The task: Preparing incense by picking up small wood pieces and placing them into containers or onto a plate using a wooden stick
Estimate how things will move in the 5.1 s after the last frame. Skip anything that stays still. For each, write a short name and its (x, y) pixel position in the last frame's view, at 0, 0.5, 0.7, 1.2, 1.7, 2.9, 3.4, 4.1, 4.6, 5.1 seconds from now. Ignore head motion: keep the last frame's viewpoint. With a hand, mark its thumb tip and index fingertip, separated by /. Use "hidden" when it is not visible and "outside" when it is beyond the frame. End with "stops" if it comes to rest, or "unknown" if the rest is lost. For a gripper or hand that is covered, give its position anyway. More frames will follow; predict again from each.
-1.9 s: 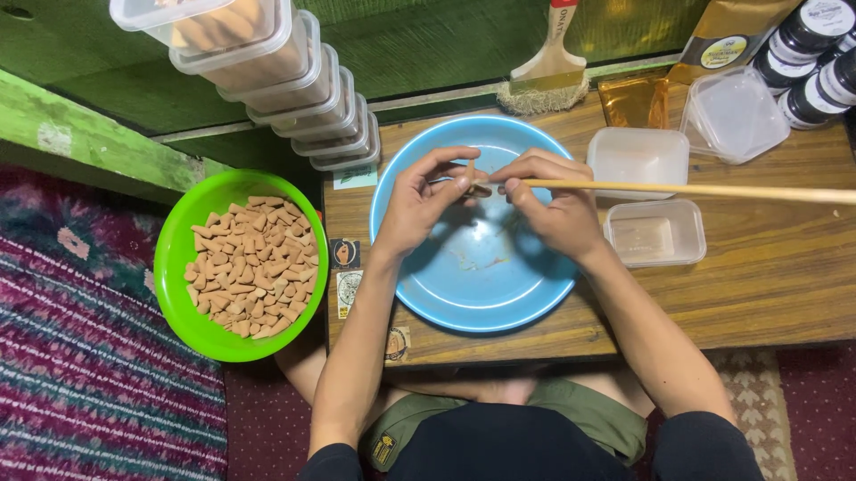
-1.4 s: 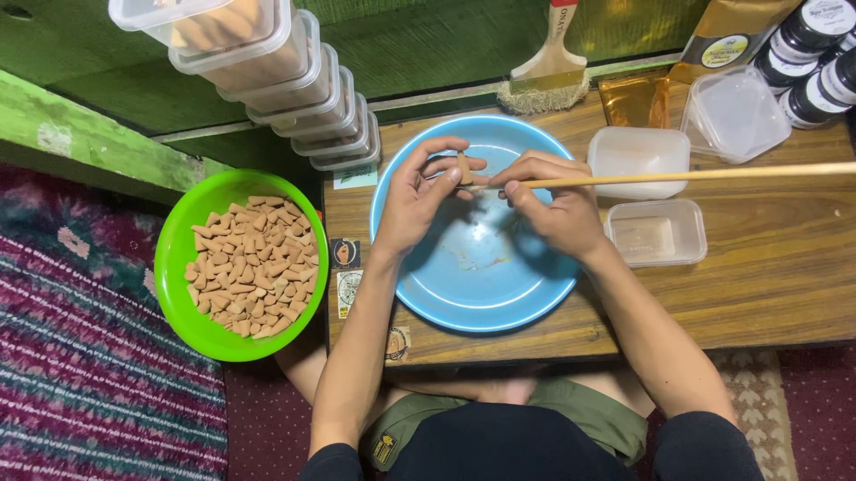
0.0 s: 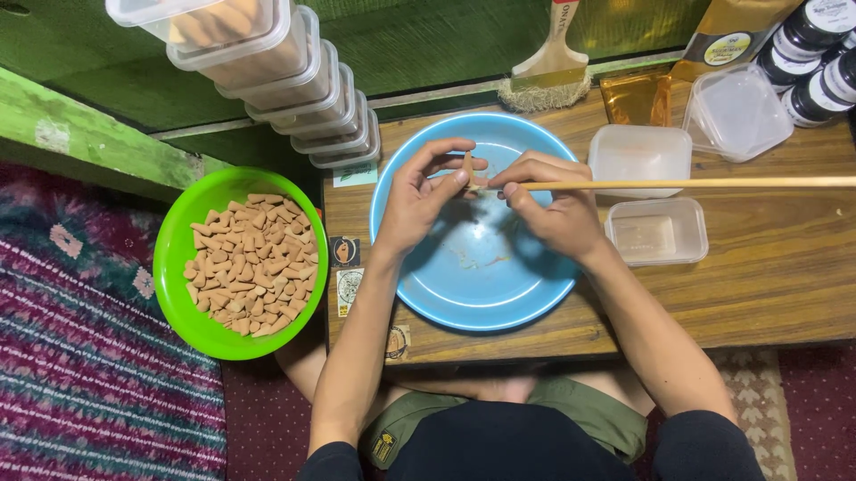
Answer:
long thin wooden-handled brush: (662, 184) (659, 201) (659, 186) (666, 213) (661, 235) (667, 185) (662, 175) (668, 221) (672, 199) (668, 189)
left hand: (467, 172)/(471, 141) (466, 172)/(471, 140) (459, 167)/(461, 134) (474, 183)/(480, 153) (456, 164)/(457, 146) (465, 173)/(463, 146) (468, 179)/(465, 153) (471, 180)/(476, 162) (473, 181)/(477, 152) (468, 175)/(472, 145)
right hand: (500, 177)/(493, 186) (504, 170)/(492, 177) (503, 175)/(493, 185) (519, 164)/(502, 166) (512, 173)/(495, 170) (507, 176)/(495, 182) (511, 176)/(498, 187) (512, 166)/(497, 168) (507, 171)/(494, 178) (496, 183)/(486, 192)

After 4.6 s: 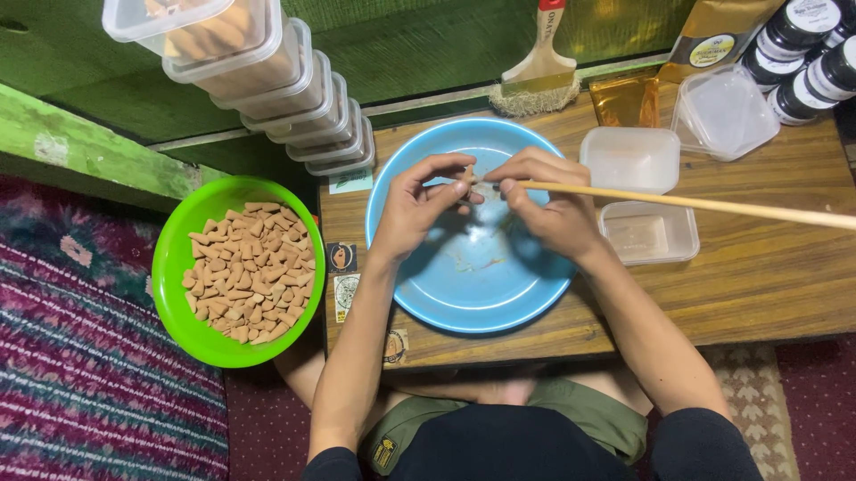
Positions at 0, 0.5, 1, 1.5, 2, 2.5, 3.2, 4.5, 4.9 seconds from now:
long thin wooden-handled brush: (661, 199) (656, 189) (658, 219) (659, 204) (655, 194) (650, 190) (648, 197) (658, 230) (654, 224)
left hand: (468, 185)/(471, 157) (463, 179)/(466, 150) (468, 187)/(472, 159) (468, 188)/(473, 159) (461, 179)/(468, 154) (454, 173)/(461, 147) (453, 173)/(459, 147) (464, 184)/(466, 156) (463, 185)/(460, 159)

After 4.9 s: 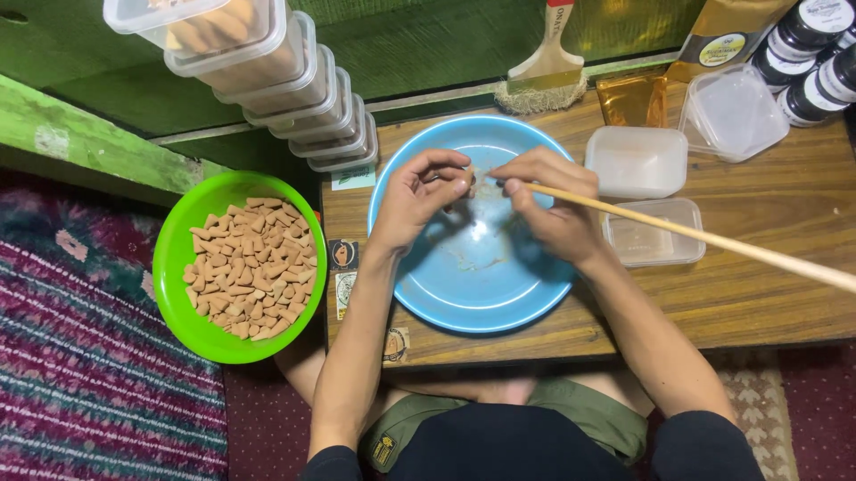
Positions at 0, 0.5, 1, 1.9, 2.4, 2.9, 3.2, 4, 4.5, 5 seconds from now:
long thin wooden-handled brush: (661, 224) (665, 217) (655, 222) (657, 206) (661, 218) (643, 258) (652, 263) (644, 262) (840, 226) outside
small tan incense cone: (468, 180) (470, 174) (459, 170) (466, 173) (469, 179) (455, 164) (461, 168) (457, 163) (514, 184) hidden
left hand: (466, 182)/(464, 155) (466, 176)/(468, 157) (465, 174)/(466, 158) (462, 174)/(470, 153) (465, 183)/(471, 159) (445, 164)/(443, 150) (447, 166)/(445, 153) (445, 163)/(441, 147) (506, 185)/(505, 172) (632, 221)/(633, 218)
right hand: (505, 177)/(491, 180) (498, 180)/(486, 186) (498, 179)/(484, 181) (499, 181)/(487, 187) (504, 177)/(491, 182) (495, 193)/(480, 192) (507, 182)/(492, 177) (485, 206)/(471, 207) (770, 105)/(748, 79) outside

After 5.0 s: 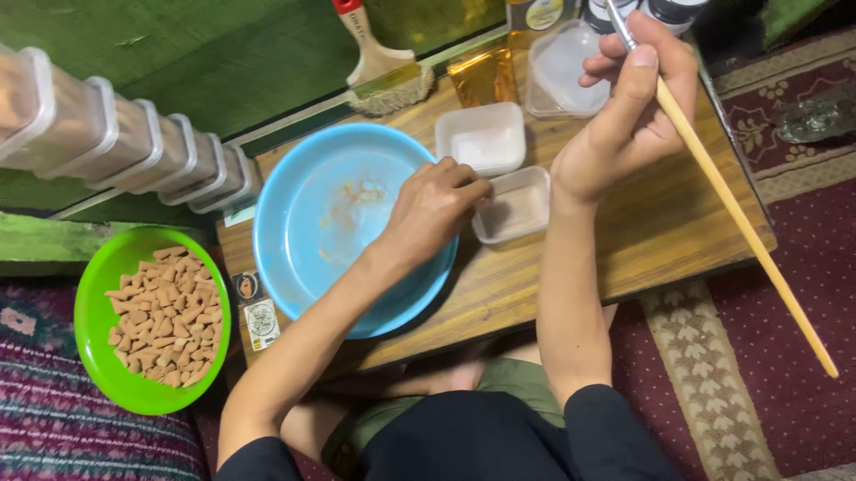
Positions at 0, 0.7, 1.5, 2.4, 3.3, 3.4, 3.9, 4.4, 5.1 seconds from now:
long thin wooden-handled brush: (716, 180) (696, 124) (314, 199) (322, 197) (423, 198) (419, 200) (421, 182) (432, 171) (435, 158)
left hand: (482, 200)/(479, 197) (474, 196)/(464, 191) (146, 301)/(133, 290) (143, 262)/(147, 263) (296, 204)/(293, 184) (297, 204)/(294, 184) (290, 203)/(292, 185) stops
right hand: (646, 56)/(634, 25) (587, 72)/(566, 65) (240, 235)/(240, 239) (277, 197)/(282, 199) (297, 192)/(296, 189) (296, 193)/(294, 191) (294, 201)/(292, 205) (304, 200)/(297, 206) (309, 197)/(304, 204)

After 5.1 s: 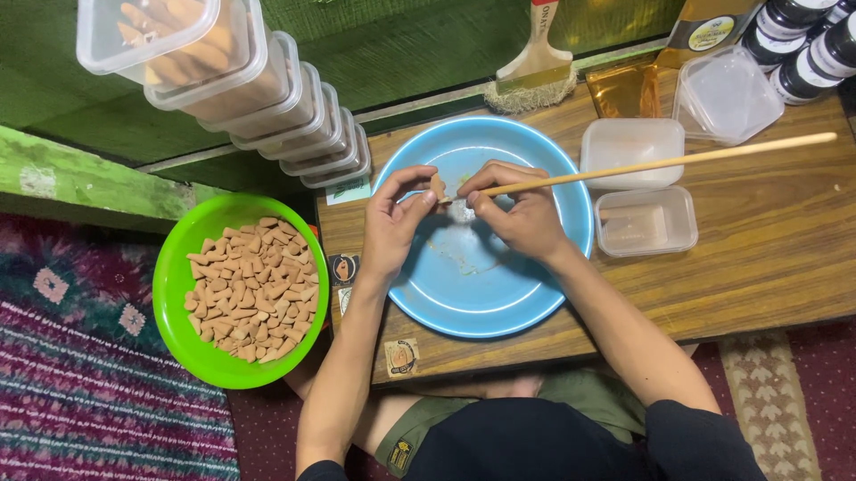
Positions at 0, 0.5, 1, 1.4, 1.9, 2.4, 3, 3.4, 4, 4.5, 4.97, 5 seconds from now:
long thin wooden-handled brush: (631, 168) (628, 176) (628, 173) (634, 212) (641, 193) (635, 192) (663, 189) (650, 208) (648, 187) (647, 194) (648, 217) (651, 205)
small tan incense cone: (437, 187) (438, 189) (439, 188) (446, 193) (450, 197) (444, 193) (456, 167) (459, 188) stops
left hand: (432, 191)/(431, 167) (433, 190)/(434, 168) (435, 192)/(436, 167) (450, 204)/(446, 177) (451, 203)/(446, 180) (444, 199)/(440, 173) (452, 175)/(447, 154) (457, 197)/(456, 168) (454, 196)/(452, 168) (451, 194)/(452, 167) (462, 204)/(461, 169) (459, 202)/(459, 167)
right hand: (469, 189)/(462, 195) (466, 191)/(460, 198) (468, 188)/(462, 195) (473, 182)/(464, 184) (479, 178)/(469, 183) (470, 185)/(461, 190) (489, 182)/(483, 187) (487, 186)/(479, 193) (482, 193)/(476, 202) (482, 195)/(477, 205) (488, 184)/(479, 193) (487, 187)/(479, 196)

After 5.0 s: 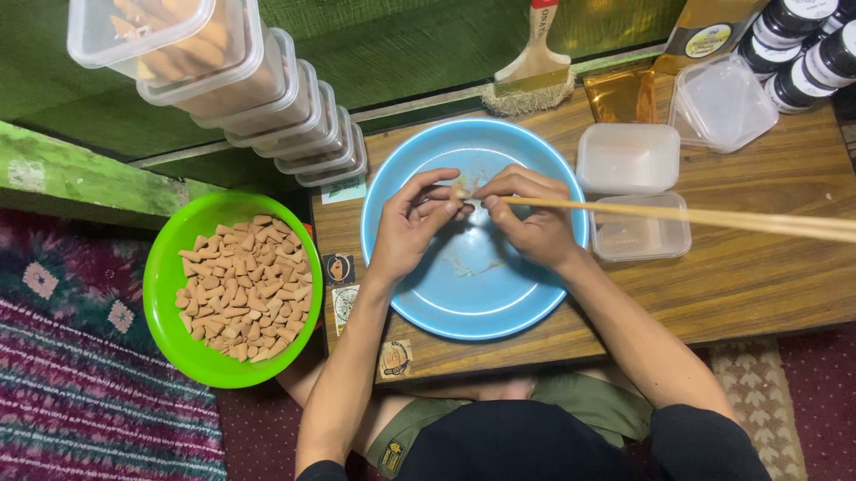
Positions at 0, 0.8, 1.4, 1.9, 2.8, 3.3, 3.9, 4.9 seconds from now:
long thin wooden-handled brush: (645, 211) (647, 214) (643, 239) (642, 217) (643, 198) (645, 210) (645, 196) (642, 188)

